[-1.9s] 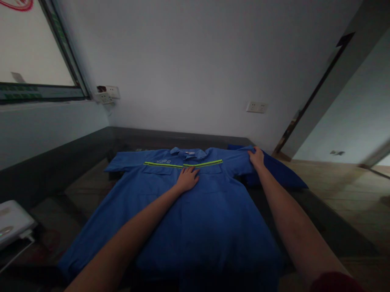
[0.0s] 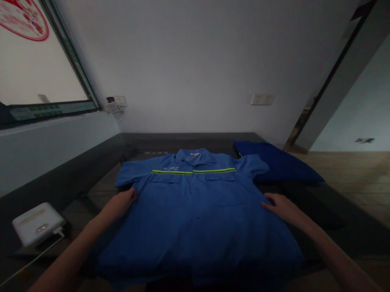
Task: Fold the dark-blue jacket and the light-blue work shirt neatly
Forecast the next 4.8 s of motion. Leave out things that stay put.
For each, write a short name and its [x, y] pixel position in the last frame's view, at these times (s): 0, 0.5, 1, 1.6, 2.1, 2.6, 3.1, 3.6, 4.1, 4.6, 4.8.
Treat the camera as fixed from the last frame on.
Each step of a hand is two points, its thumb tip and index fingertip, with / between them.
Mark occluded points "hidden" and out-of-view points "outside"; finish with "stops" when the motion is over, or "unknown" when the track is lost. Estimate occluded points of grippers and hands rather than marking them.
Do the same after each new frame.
left hand: [135, 196]/[134, 199] [144, 188]/[140, 191] [185, 159]/[183, 154] [191, 163]/[191, 157] [192, 169]/[193, 164] [193, 170]/[194, 168] [192, 170]/[195, 168] [191, 170]/[195, 167] [192, 168]/[195, 166] [177, 154]/[177, 154] [182, 153]/[181, 153]
right hand: [261, 203]/[261, 204] [256, 184]/[261, 191] [207, 156]/[204, 154] [200, 161]/[200, 157] [197, 167]/[196, 164] [197, 170]/[197, 167] [194, 171]/[196, 169] [195, 171]/[196, 169] [194, 168]/[196, 166] [209, 153]/[210, 151] [203, 153]/[205, 149]

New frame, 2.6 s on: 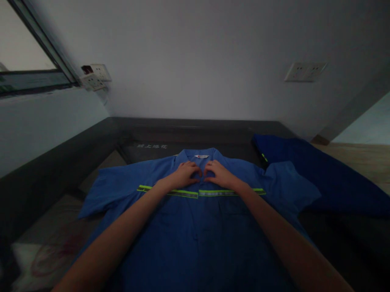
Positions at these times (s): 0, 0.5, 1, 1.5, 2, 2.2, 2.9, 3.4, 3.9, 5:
light-blue work shirt: [196, 233] [197, 233] [197, 231] [196, 228] [195, 224] [195, 222] [197, 226] [199, 226] stops
left hand: [199, 180]/[200, 176] [197, 181]/[201, 177] [195, 181]/[201, 176] [197, 178]/[201, 175] [177, 153]/[178, 151] [183, 150]/[183, 150] [186, 150]/[185, 150] stops
right hand: [204, 180]/[204, 177] [200, 183]/[202, 178] [200, 182]/[203, 178] [199, 177]/[202, 173] [221, 153]/[222, 151] [212, 152]/[215, 147] [214, 150]/[216, 145] [215, 150]/[217, 146] [216, 147]/[215, 148] [222, 149]/[220, 147]

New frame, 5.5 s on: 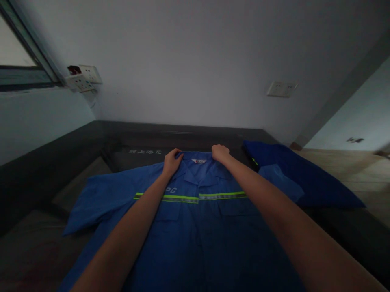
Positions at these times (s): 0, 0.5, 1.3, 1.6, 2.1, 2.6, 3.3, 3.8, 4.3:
left hand: [182, 155]/[183, 154] [183, 155]/[183, 154] [183, 155]/[184, 155] [183, 155]/[184, 155] [182, 155]/[183, 155] [182, 155]/[183, 155] [180, 153]/[182, 152] [183, 155]/[183, 152] [164, 165]/[161, 163]
right hand: [213, 157]/[213, 152] [218, 159]/[215, 153] [213, 160]/[211, 155] [212, 158]/[211, 156] [211, 156]/[211, 156] [213, 157]/[213, 154] [212, 155]/[212, 153] [217, 156]/[217, 154] [226, 164]/[228, 164]

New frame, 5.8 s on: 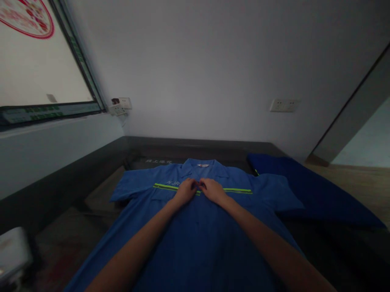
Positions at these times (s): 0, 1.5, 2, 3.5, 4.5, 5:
light-blue work shirt: [199, 227] [201, 232] stops
left hand: [194, 188]/[197, 186] [200, 190]/[199, 188] [201, 187]/[201, 185] [202, 187]/[202, 186] [200, 187]/[201, 185] [199, 188]/[201, 186]
right hand: [200, 187]/[199, 186] [207, 186]/[205, 183] [206, 185]/[204, 181] [207, 183]/[205, 180] [207, 186]/[202, 184] [206, 187]/[203, 186]

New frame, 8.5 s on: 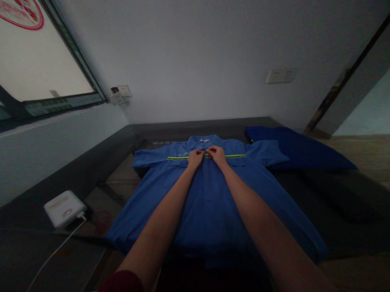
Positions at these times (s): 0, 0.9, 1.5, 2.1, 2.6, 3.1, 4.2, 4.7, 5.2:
light-blue work shirt: [208, 191] [208, 191] [208, 191] [208, 191] [208, 191] [207, 191] [202, 190] [202, 187] [203, 178]
left hand: [203, 152]/[203, 154] [205, 155]/[203, 154] [203, 155]/[202, 153] [202, 155]/[202, 155] [202, 157]/[202, 153] [202, 156]/[202, 153] [176, 146]/[175, 142] [179, 143]/[178, 142] [181, 137]/[180, 137]
right hand: [205, 150]/[206, 152] [206, 149]/[206, 151] [205, 151]/[206, 152] [208, 154]/[207, 154] [207, 156]/[205, 159] [206, 159]/[204, 155] [228, 144]/[228, 139] [224, 141]/[225, 141] [223, 136]/[223, 136]

